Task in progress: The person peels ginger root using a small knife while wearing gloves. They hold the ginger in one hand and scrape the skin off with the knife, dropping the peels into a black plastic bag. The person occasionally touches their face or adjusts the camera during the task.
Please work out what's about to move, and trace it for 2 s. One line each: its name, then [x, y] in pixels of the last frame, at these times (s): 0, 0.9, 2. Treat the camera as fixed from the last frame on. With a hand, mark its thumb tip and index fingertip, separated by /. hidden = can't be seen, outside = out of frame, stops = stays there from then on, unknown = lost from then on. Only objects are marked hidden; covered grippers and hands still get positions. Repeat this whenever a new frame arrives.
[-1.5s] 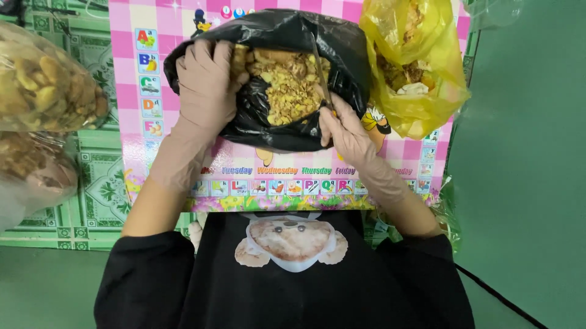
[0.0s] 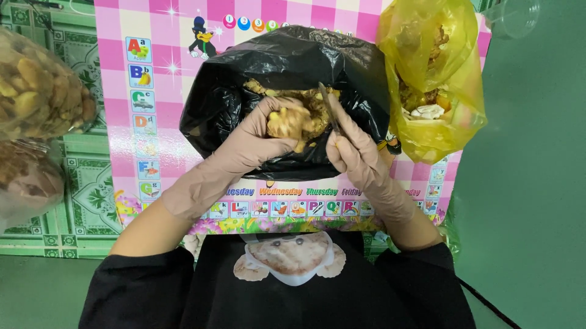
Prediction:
small knife: [331, 111] [292, 135] [293, 145]
piece of ginger root: [288, 124] [280, 137] [286, 138]
left hand: [297, 146]/[294, 107] [302, 152]/[295, 135] [311, 156]/[299, 130]
right hand: [335, 139]/[330, 102] [313, 155]/[309, 123] [313, 160]/[311, 120]

